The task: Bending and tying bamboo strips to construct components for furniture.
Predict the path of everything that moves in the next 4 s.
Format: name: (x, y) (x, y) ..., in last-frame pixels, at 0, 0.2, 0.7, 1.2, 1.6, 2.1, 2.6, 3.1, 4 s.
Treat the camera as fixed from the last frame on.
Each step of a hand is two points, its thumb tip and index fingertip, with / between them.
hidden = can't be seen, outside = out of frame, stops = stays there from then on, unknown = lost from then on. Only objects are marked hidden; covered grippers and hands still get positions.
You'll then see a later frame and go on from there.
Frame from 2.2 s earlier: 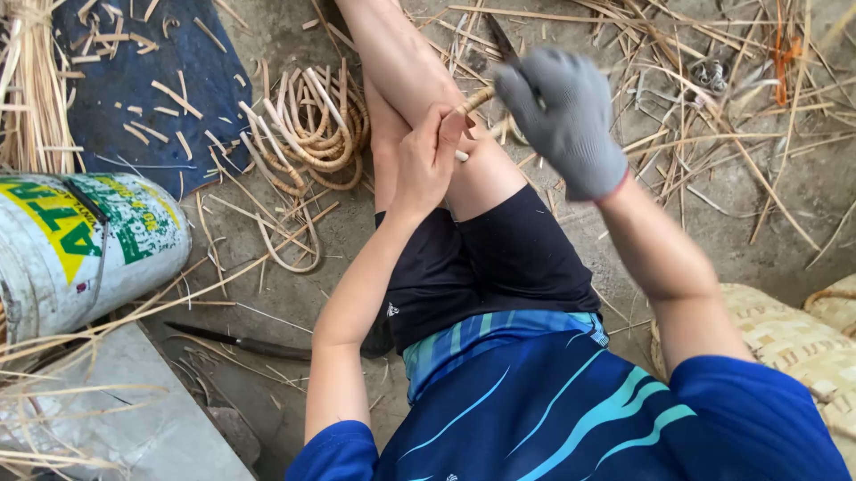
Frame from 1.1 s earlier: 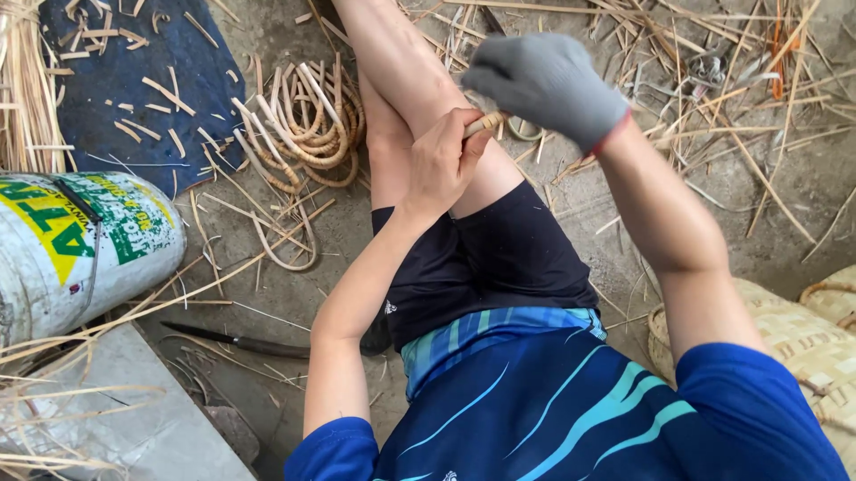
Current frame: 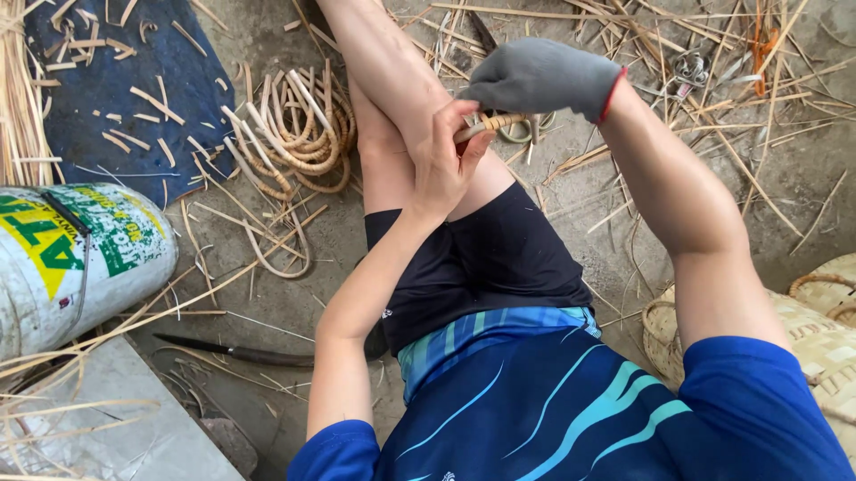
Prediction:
U-shaped bamboo rod: (492, 123) (480, 114) (492, 107) (479, 135) (459, 181) (413, 160) (407, 148) (399, 168) (417, 194)
thin tan binding strip: (508, 120) (490, 107) (482, 136) (486, 133) (463, 172) (442, 160) (441, 151) (437, 163) (446, 156)
left hand: (490, 131)/(468, 105) (479, 123)/(468, 111) (469, 114)/(481, 125) (447, 154)/(431, 152) (453, 182)/(462, 160) (427, 161)/(435, 146) (430, 141)/(414, 122) (419, 165)/(407, 154) (440, 200)/(440, 174)
right hand: (468, 93)/(482, 97) (462, 82)/(476, 77) (480, 170)/(510, 165) (464, 107)/(494, 112) (463, 150)/(481, 149) (453, 169)/(433, 140) (452, 170)/(438, 147) (465, 179)/(434, 157) (460, 135)/(454, 112)

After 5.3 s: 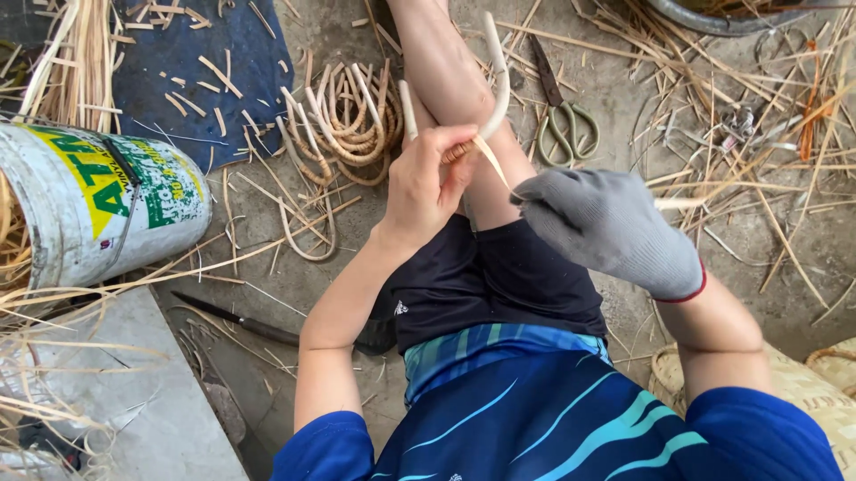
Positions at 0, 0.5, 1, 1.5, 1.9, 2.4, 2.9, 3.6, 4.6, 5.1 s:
U-shaped bamboo rod: (455, 152) (471, 164) (469, 191) (456, 149) (456, 151) (463, 203) (457, 158) (465, 181) (455, 169) (452, 164)
thin tan binding strip: (496, 167) (498, 170) (490, 168) (495, 171) (485, 186) (497, 177) (492, 186) (515, 159) (497, 160) (497, 206)
left hand: (476, 147)/(464, 125) (491, 169)/(481, 146) (460, 184)/(458, 171) (474, 153)/(473, 136) (474, 153)/(464, 135) (468, 194)/(471, 187) (469, 156)/(470, 141) (486, 191)/(487, 164) (478, 171)/(464, 153) (469, 162)/(461, 145)
right hand: (524, 214)/(522, 196) (512, 174)/(491, 161) (506, 152)/(497, 144) (521, 223)/(525, 207) (495, 217)/(482, 232) (508, 166)/(499, 158) (517, 230)/(513, 222) (544, 146)/(556, 132) (540, 159)/(520, 180) (497, 195)/(472, 157)

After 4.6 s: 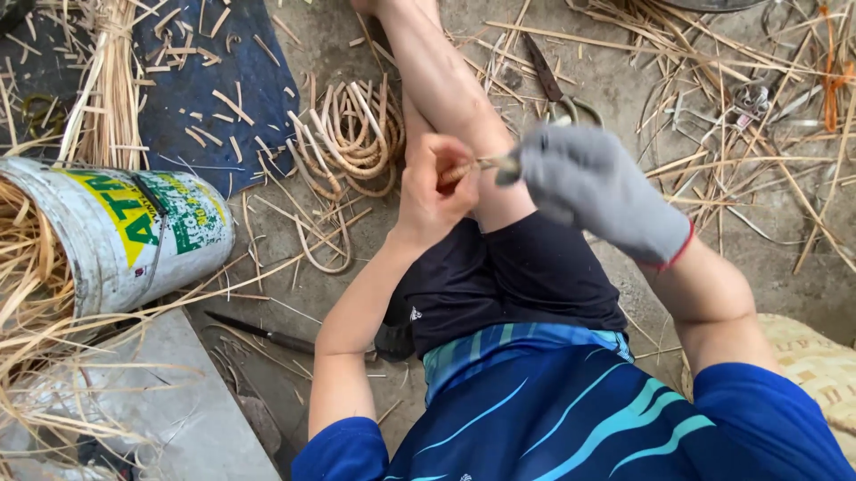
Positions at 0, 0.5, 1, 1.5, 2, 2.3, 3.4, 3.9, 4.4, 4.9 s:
U-shaped bamboo rod: (455, 174) (450, 169) (447, 174) (455, 172) (458, 212) (464, 217) (465, 185) (456, 172) (461, 218) (456, 172)
thin tan binding strip: (492, 162) (496, 207) (473, 182) (473, 170) (499, 168) (500, 173) (498, 180) (477, 196) (501, 183) (476, 197)
left hand: (477, 173)/(462, 157) (467, 166)/(457, 150) (465, 169)/(458, 157) (463, 174)/(460, 158) (481, 224)/(478, 206) (486, 227)/(491, 194) (481, 194)/(482, 177) (473, 176)/(466, 161) (483, 227)/(485, 217) (464, 170)/(459, 158)
right hand: (530, 158)/(514, 180) (492, 196)/(469, 160) (482, 188)/(482, 193) (485, 178)/(474, 167) (517, 145)/(515, 129) (526, 159)/(519, 132) (523, 190)/(517, 170) (488, 226)/(484, 245) (527, 161)/(517, 138) (499, 227)/(497, 226)

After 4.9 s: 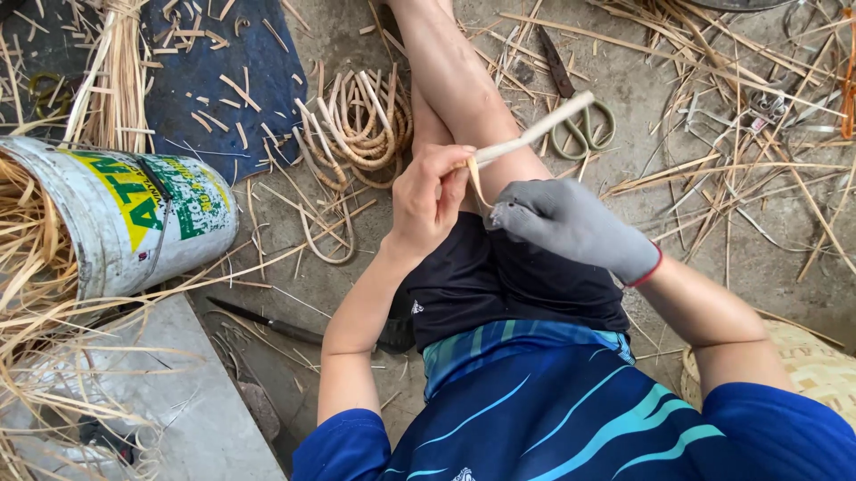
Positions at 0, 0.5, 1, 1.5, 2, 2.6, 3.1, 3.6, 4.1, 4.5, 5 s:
U-shaped bamboo rod: (459, 163) (438, 160) (455, 173) (441, 160) (452, 221) (458, 170) (444, 187) (433, 161) (308, 89) (420, 93) (426, 125)
thin tan binding strip: (479, 190) (471, 184) (482, 167) (478, 180) (491, 191) (491, 199) (476, 205) (489, 195) (469, 121) outside outside
left hand: (467, 161)/(463, 148) (447, 166)/(439, 145) (472, 179)/(471, 160) (465, 155)/(454, 143) (457, 223)/(463, 206) (477, 170)/(473, 156) (440, 182)/(444, 174) (463, 170)/(456, 153) (321, 69)/(308, 70) (428, 62)/(420, 58) (424, 85)/(426, 85)
right hand: (502, 220)/(500, 219) (495, 203)/(482, 226) (512, 184)/(513, 169) (493, 205)/(481, 222) (514, 170)/(512, 162) (509, 243)/(513, 246) (492, 232)/(491, 234) (515, 237)/(523, 213) (630, 202)/(620, 196) (519, 145)/(540, 140) (580, 3)/outside

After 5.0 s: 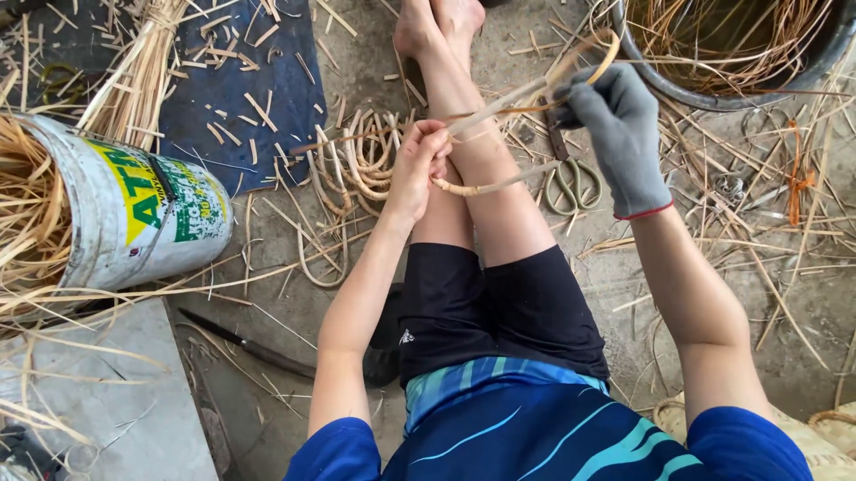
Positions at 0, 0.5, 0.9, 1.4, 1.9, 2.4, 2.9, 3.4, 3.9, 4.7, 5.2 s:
U-shaped bamboo rod: (439, 167) (455, 155) (473, 168) (463, 176) (461, 149) (459, 166) (446, 167) (481, 212) (488, 228) (484, 162) (465, 207)
thin tan binding strip: (568, 67) (514, 66) (512, 54) (509, 150) (422, 61) (429, 124) (395, 81) (469, 142) (558, 171) (598, 183) (567, 129)
left hand: (442, 133)/(443, 134) (485, 152)/(472, 145) (492, 160)/(483, 154) (493, 166)/(485, 156) (477, 137)/(464, 132) (467, 151)/(463, 144) (441, 146)/(437, 145) (491, 208)/(484, 195) (512, 239)/(507, 224) (497, 158)/(487, 140) (481, 208)/(476, 197)
right hand: (583, 85)/(580, 80) (502, 117)/(506, 110) (506, 143)/(521, 137) (507, 145)/(510, 135) (474, 170)/(481, 148) (496, 155)/(495, 155) (492, 214)/(498, 176) (615, 159)/(609, 156) (521, 222)/(515, 214) (538, 201)/(519, 192) (587, 123)/(562, 149)

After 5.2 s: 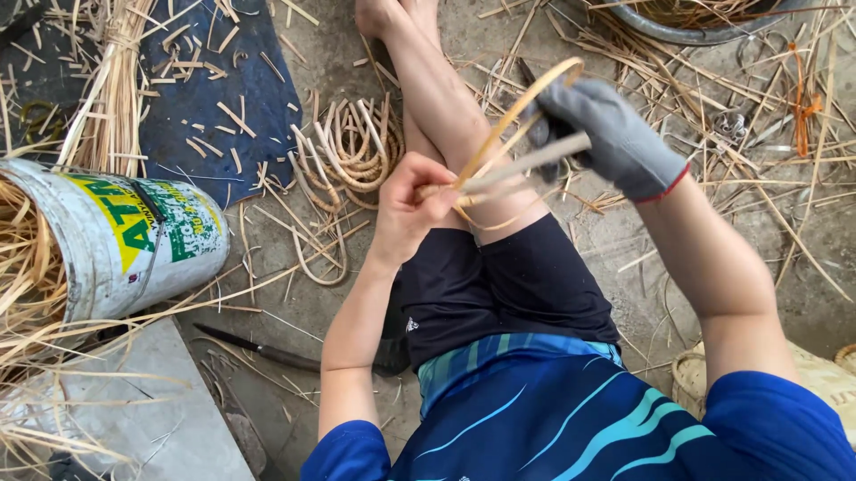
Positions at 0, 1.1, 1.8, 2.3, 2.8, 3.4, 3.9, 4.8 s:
U-shaped bamboo rod: (436, 194) (425, 173) (462, 184) (469, 186) (459, 179) (438, 189) (450, 179) (450, 178)
thin tan binding strip: (528, 96) (393, 84) (518, 306) (517, 304) (509, 303) (451, 257) (510, 301) (508, 290)
left hand: (452, 193)/(446, 182) (412, 153)/(426, 150) (475, 191)/(476, 186) (467, 186)/(472, 179) (463, 176)/(461, 158) (424, 160)/(434, 149) (449, 156)/(457, 153) (472, 176)/(468, 163)
right hand: (548, 87)/(527, 119) (442, 220)/(458, 229) (485, 180)/(473, 155) (461, 181)/(473, 156) (458, 228)/(453, 218) (455, 287)/(467, 293) (474, 176)/(473, 133) (491, 156)/(486, 135)

